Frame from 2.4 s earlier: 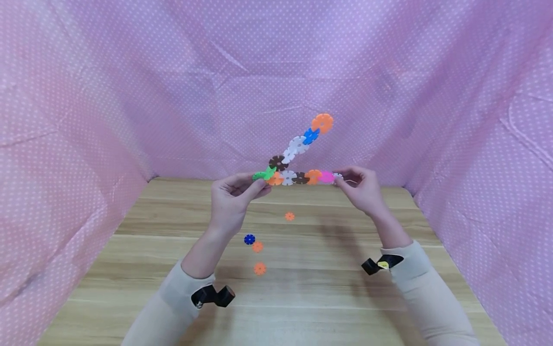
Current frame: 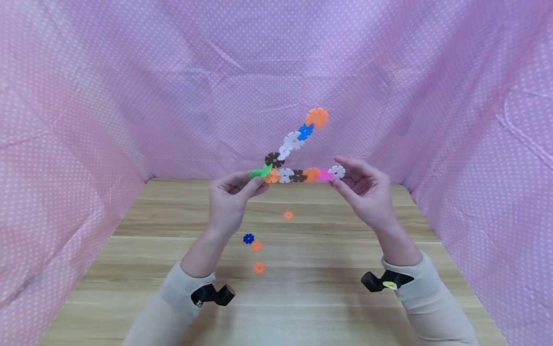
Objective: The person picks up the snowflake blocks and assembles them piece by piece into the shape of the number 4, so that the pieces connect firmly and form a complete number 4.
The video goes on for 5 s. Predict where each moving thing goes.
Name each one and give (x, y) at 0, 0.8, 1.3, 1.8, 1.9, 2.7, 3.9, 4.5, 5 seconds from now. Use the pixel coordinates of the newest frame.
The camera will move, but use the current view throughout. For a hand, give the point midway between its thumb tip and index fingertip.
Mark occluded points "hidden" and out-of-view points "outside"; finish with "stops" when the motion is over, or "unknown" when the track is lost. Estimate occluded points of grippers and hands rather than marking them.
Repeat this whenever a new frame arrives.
multicolored snowflake block assembly: (289, 161) (283, 157) (285, 155) (278, 152) (278, 152) (279, 152) (280, 160) (281, 159) (276, 155)
white snowflake block: (337, 172) (332, 169) (334, 169) (326, 165) (326, 165) (328, 165) (330, 174) hidden hidden
orange snowflake block: (257, 246) (257, 246) (255, 244) (257, 240) (257, 240) (281, 223) (309, 155) (295, 157) (278, 148)
left hand: (257, 179) (252, 177) (252, 174) (245, 170) (245, 170) (247, 170) (247, 177) (247, 174) (245, 171)
right hand: (332, 172) (262, 229) (251, 247) (253, 249) (254, 249) (280, 223) (321, 152) (307, 162) (295, 168)

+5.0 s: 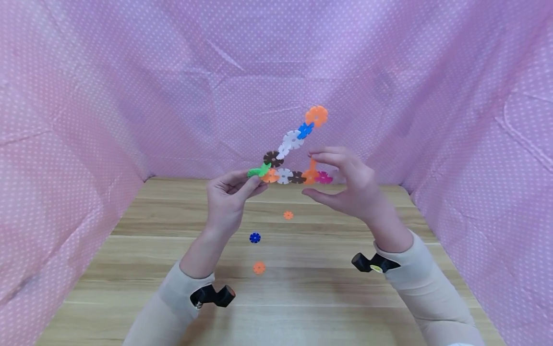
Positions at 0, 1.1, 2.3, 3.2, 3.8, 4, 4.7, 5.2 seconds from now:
multicolored snowflake block assembly: (287, 161) (296, 171) (288, 179) (271, 171) (272, 175) stops
white snowflake block: hidden (346, 191) (338, 194) (320, 176) (322, 182) stops
orange snowflake block: (313, 163) (321, 178) (312, 183) (291, 168) (292, 172) stops
orange snowflake block: (289, 215) (289, 215) (289, 215) (289, 215) (289, 215) (290, 217) (302, 203) (317, 168)
left hand: (255, 177) (262, 186) (284, 190) (267, 182) stops
right hand: (308, 173) (316, 189) (307, 193) (316, 176) (287, 210) (286, 217) (299, 203) (316, 166)

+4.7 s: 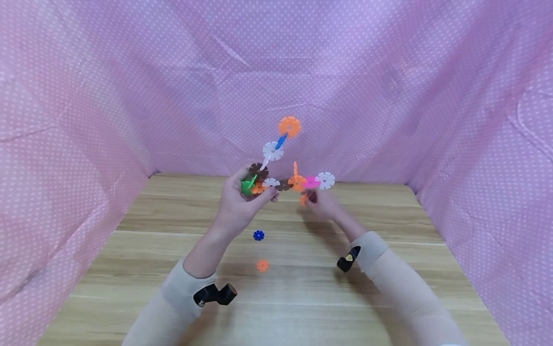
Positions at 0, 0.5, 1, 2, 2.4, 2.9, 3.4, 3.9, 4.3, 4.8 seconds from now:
multicolored snowflake block assembly: (276, 171) (279, 171) (281, 174) (287, 182) (284, 182) (282, 180) (284, 182) (285, 185) (286, 185) (281, 188)
white snowflake block: (326, 180) (326, 180) (329, 184) hidden hidden hidden hidden hidden hidden (333, 192)
orange snowflake block: (296, 169) (298, 169) (300, 172) (308, 184) (306, 183) (305, 182) (304, 184) (307, 187) (309, 190) (304, 186)
orange snowflake block: (304, 200) (320, 165) (330, 158) (317, 194) (308, 199) (297, 186) (283, 178) (284, 181) (290, 189) (280, 187)
left hand: (271, 182) (272, 182) (274, 185) (281, 194) (279, 192) (278, 191) (277, 193) (279, 195) (279, 196) (279, 202)
right hand: (302, 200) (320, 163) (327, 154) (313, 169) (302, 181) (304, 187) (303, 188) (304, 189) (305, 190) (301, 189)

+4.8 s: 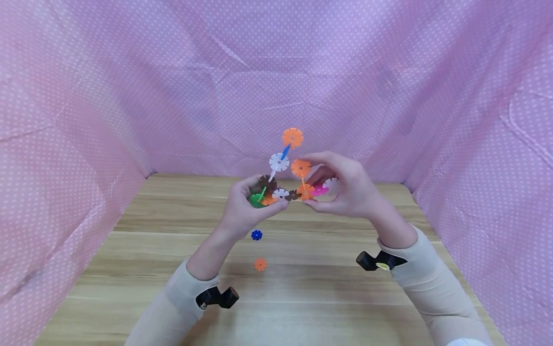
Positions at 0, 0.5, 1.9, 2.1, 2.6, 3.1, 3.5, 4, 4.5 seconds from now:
multicolored snowflake block assembly: (282, 183) (279, 195) (253, 184) (253, 184) (254, 185) (256, 185) (259, 187) (263, 189) (267, 192)
white snowflake block: (331, 185) (323, 187) (275, 147) (277, 147) (279, 148) (280, 149) (284, 151) (288, 156) (290, 162)
orange snowflake block: (303, 181) (295, 191) (258, 170) (259, 170) (261, 171) (263, 171) (265, 173) (270, 178) (273, 182)
orange snowflake block: (301, 168) (288, 178) (245, 166) (246, 166) (247, 166) (249, 167) (253, 168) (257, 173) (262, 177)
orange snowflake block: (261, 264) (261, 264) (261, 264) (260, 264) (269, 247) (289, 192) (294, 179) (292, 182) (294, 186)
left hand: (280, 196) (284, 199) (259, 171) (261, 171) (261, 171) (265, 173) (267, 175) (273, 181) (278, 186)
right hand: (301, 183) (294, 189) (257, 260) (255, 266) (267, 249) (289, 195) (296, 181) (294, 187) (296, 191)

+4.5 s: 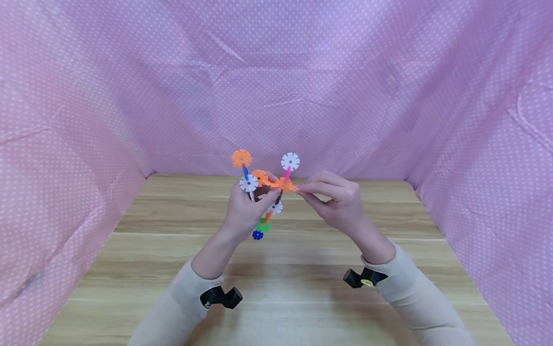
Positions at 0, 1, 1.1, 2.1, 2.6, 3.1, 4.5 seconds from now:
multicolored snowflake block assembly: (266, 193) (256, 187) (256, 186) (256, 185) (253, 184) (258, 184) (281, 200)
white snowflake block: (290, 161) (288, 154) (288, 154) (287, 152) (284, 151) (288, 151) (319, 185)
orange snowflake block: (273, 183) (267, 174) (267, 174) (266, 172) (264, 170) (267, 171) (292, 193)
orange snowflake block: (261, 178) (253, 167) (253, 168) (252, 166) (249, 165) (253, 165) (282, 183)
orange snowflake block: (293, 188) (290, 184) (290, 184) (289, 182) (286, 180) (291, 180) (308, 209)
dark blue snowflake block: (257, 235) (257, 235) (257, 235) (263, 239) (287, 205) (310, 189) (315, 216)
left hand: (278, 187) (264, 181) (263, 180) (264, 178) (262, 176) (269, 177) (289, 198)
right hand: (296, 191) (266, 213) (260, 221) (260, 242) (286, 207) (311, 188) (318, 187)

